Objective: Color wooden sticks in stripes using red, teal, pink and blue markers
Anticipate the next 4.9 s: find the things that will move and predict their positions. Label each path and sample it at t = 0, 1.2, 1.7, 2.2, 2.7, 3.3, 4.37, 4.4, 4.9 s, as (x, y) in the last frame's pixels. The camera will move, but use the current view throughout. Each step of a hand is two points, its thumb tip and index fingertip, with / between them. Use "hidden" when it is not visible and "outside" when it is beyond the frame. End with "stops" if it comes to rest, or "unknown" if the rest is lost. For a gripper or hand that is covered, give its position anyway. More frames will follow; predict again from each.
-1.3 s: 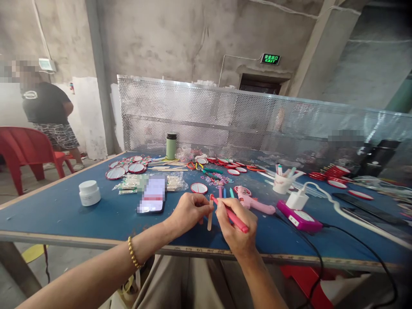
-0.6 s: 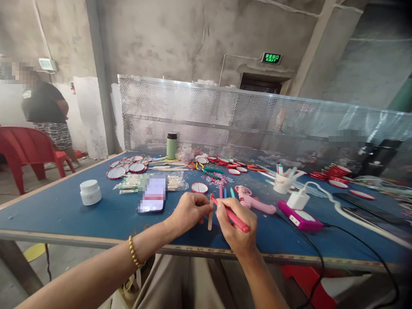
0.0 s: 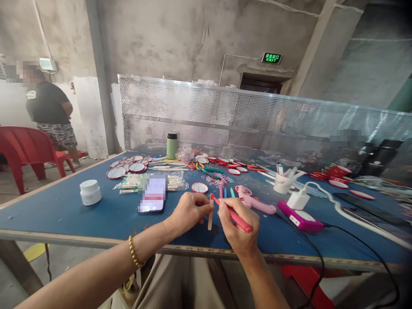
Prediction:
red marker: (232, 214) (246, 218) (235, 223) (233, 222) stops
right hand: (222, 202)/(218, 207) (233, 205)/(228, 208) (224, 209)/(218, 210) (221, 210)/(216, 210) stops

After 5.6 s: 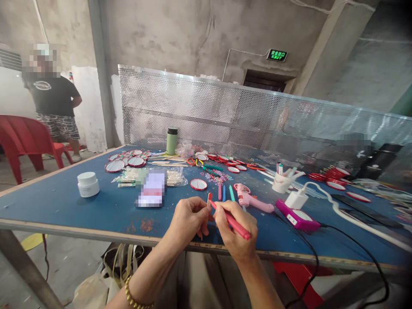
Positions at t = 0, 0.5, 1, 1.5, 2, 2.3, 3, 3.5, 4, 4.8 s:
wooden craft stick: (209, 206) (208, 206) (208, 206) (208, 206) (208, 207) (208, 207) (207, 207) (210, 210) (207, 191) (211, 207)
red marker: (230, 220) (233, 221) (232, 221) (231, 220) (230, 220) (231, 221) (249, 213) (253, 202) (264, 202) (232, 216)
left hand: (218, 205)/(211, 218) (215, 205)/(211, 217) (215, 205)/(211, 217) (215, 205)/(210, 217) (216, 205)/(210, 218) (216, 204)/(210, 217) (216, 204)/(211, 214) (220, 206)/(214, 213) (216, 190)/(210, 195) (213, 205)/(213, 213)
right hand: (220, 207)/(215, 210) (222, 206)/(218, 209) (221, 206)/(217, 209) (221, 207)/(216, 209) (219, 207)/(214, 209) (220, 207)/(215, 210) (236, 200)/(231, 203) (236, 191)/(234, 199) (249, 190)/(243, 188) (241, 205)/(226, 200)

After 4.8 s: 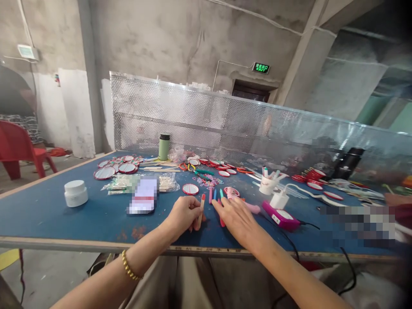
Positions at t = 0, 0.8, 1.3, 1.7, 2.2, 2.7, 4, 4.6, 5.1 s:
teal marker: (221, 194) hidden hidden hidden hidden (242, 188) (232, 200) (230, 209) (223, 216)
right hand: (230, 207)/(216, 203) (213, 196)/(216, 197) unknown

